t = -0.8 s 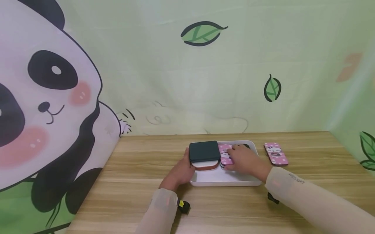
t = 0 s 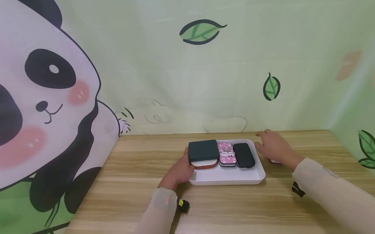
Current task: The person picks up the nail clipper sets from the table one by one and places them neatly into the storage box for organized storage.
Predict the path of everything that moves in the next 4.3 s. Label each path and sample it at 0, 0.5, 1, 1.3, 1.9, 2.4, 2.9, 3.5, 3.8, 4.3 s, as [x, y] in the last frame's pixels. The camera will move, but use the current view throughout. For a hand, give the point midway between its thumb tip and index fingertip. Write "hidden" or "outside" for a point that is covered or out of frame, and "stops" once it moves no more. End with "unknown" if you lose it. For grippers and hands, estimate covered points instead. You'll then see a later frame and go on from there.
pink cartoon nail clipper case: [275, 155] [273, 152] [272, 150] [272, 150] [271, 149] [265, 144] [254, 141] [237, 150] [235, 153] [235, 153]
right hand: [248, 138] [264, 147] [263, 148] [263, 148] [262, 148] [257, 142] [245, 141] [232, 148] [229, 151] [229, 151]

